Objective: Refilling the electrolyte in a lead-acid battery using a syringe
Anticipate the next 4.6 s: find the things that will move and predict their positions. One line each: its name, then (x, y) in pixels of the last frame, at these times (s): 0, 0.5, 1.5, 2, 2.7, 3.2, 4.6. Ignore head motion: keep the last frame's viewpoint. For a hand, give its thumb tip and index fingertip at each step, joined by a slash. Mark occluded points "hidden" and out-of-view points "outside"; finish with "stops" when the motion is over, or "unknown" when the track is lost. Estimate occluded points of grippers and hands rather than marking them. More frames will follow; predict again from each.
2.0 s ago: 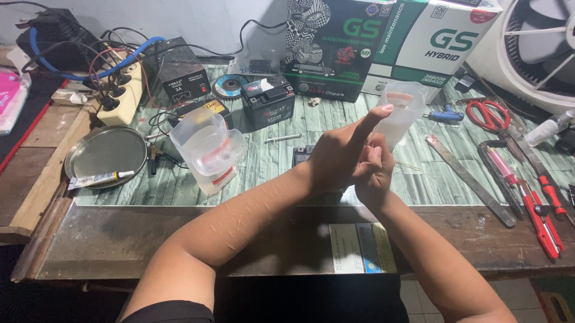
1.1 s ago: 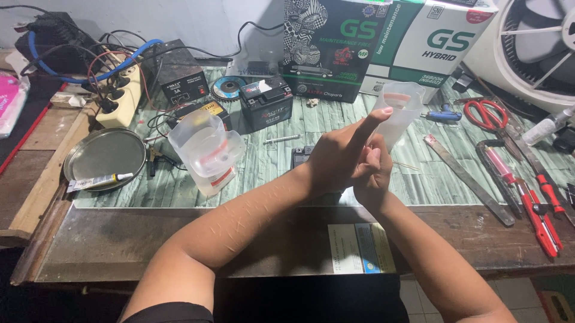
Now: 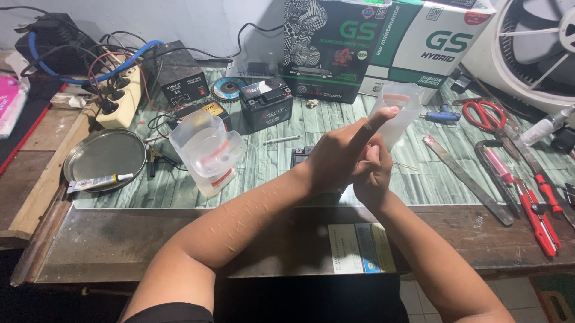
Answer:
clear plastic syringe with white plunger: (364, 148) (365, 147) (363, 150) (362, 153) (358, 156) (371, 145) (227, 110)
left hand: (376, 147)/(392, 108) (378, 148)/(392, 110) (383, 163)/(389, 120) (383, 161)/(389, 127) (378, 151)/(380, 141) (369, 122)/(373, 103) (205, 117)/(210, 109)
right hand: (377, 145)/(354, 149) (378, 144)/(356, 148) (368, 147)/(351, 143) (365, 146)/(349, 145) (372, 153)/(354, 148) (382, 136)/(362, 132) (215, 100)/(218, 103)

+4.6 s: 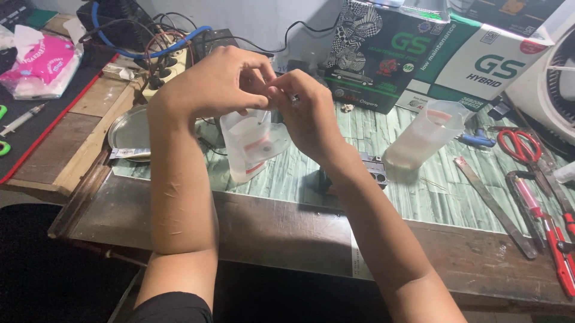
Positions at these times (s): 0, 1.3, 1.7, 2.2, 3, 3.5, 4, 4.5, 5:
clear plastic syringe with white plunger: (283, 101) (261, 111) (262, 112) (262, 111) stops
left hand: (264, 104)/(270, 98) (259, 117)/(258, 115) (246, 116)/(269, 113) (255, 125)/(265, 116) (257, 124)/(267, 114) stops
right hand: (274, 90)/(276, 93) (262, 104)/(267, 112) (262, 105)/(264, 103) (262, 110)/(259, 105) (266, 103)/(271, 95) (267, 101)/(276, 90) (266, 99)/(278, 89) (269, 96)/(281, 86) (272, 93)/(284, 83)

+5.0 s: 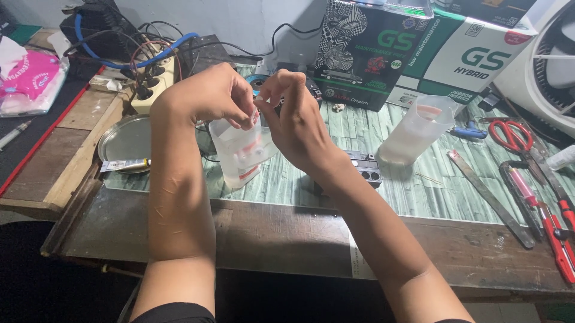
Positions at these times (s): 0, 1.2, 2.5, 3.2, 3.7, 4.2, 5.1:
clear plastic syringe with white plunger: (255, 115) (258, 104) (369, 108) (362, 113) (352, 123) (350, 126) (343, 138)
left hand: (252, 131)/(257, 120) (252, 110)/(260, 107) (370, 122)/(388, 52) (356, 120)/(384, 58) (344, 124)/(380, 76) (340, 129)/(372, 80) (360, 122)/(354, 122)
right hand: (260, 98)/(271, 88) (274, 81)/(307, 73) (375, 149)/(379, 128) (357, 141)/(380, 145) (349, 147)/(365, 140) (348, 150)/(372, 147) (339, 153)/(356, 149)

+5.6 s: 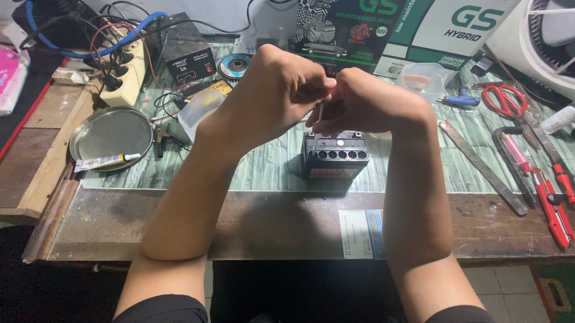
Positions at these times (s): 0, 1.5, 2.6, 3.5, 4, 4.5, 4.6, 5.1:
clear plastic syringe with white plunger: (321, 114) (321, 121) (317, 127) (316, 63) (235, 77) (212, 77) (214, 82) (218, 83)
left hand: (337, 90)/(305, 105) (321, 116)/(325, 113) (310, 128)/(314, 123) (254, 23)/(245, 15) (223, 96)/(219, 60) (212, 99)/(202, 71) (217, 101)/(208, 77) (212, 105)/(217, 103)
right hand: (316, 133)/(322, 129) (321, 133)/(344, 126) (317, 136)/(328, 131) (323, 53)/(332, 51) (229, 71)/(227, 78) (204, 79)/(218, 93) (209, 85)/(229, 92) (226, 85)/(239, 92)

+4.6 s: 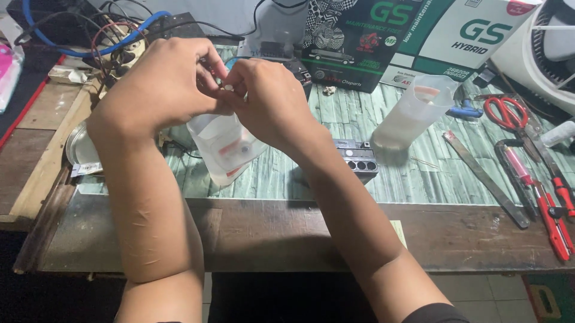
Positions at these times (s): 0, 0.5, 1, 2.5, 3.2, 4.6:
left hand: (230, 109)/(222, 84) (224, 112)/(230, 110) (227, 111)/(234, 116) (218, 109)/(227, 111) (223, 110)/(229, 111) (230, 118)/(234, 117)
right hand: (222, 92)/(242, 99) (238, 91)/(251, 98) (229, 94)/(259, 112) (238, 94)/(256, 114) (230, 90)/(258, 117) (233, 85)/(265, 104)

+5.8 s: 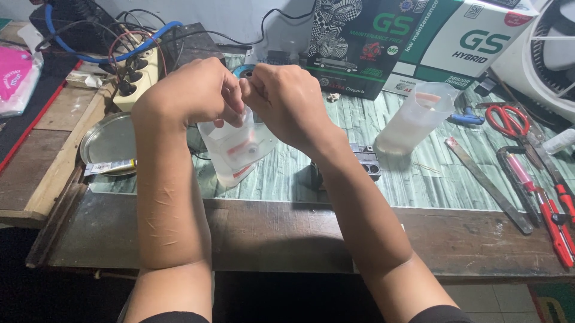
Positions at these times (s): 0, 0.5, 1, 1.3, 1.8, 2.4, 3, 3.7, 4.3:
clear plastic syringe with white plunger: (243, 106) (238, 105) (249, 45) (357, 90) (411, 122) (396, 133) (376, 137) (364, 132) (366, 130)
left hand: (221, 105)/(239, 118) (234, 117)/(234, 113) (254, 57)/(250, 60) (356, 98)/(358, 90) (353, 96)/(355, 59) (355, 112)/(358, 69) (376, 113)/(386, 74) (385, 92)/(390, 127) (385, 97)/(383, 128)
right hand: (246, 83)/(273, 99) (245, 79)/(275, 94) (312, 59)/(315, 68) (342, 111)/(347, 105) (386, 136)/(382, 141) (372, 147)/(366, 148) (355, 151)/(357, 152) (344, 158)/(352, 160) (338, 162)/(347, 161)

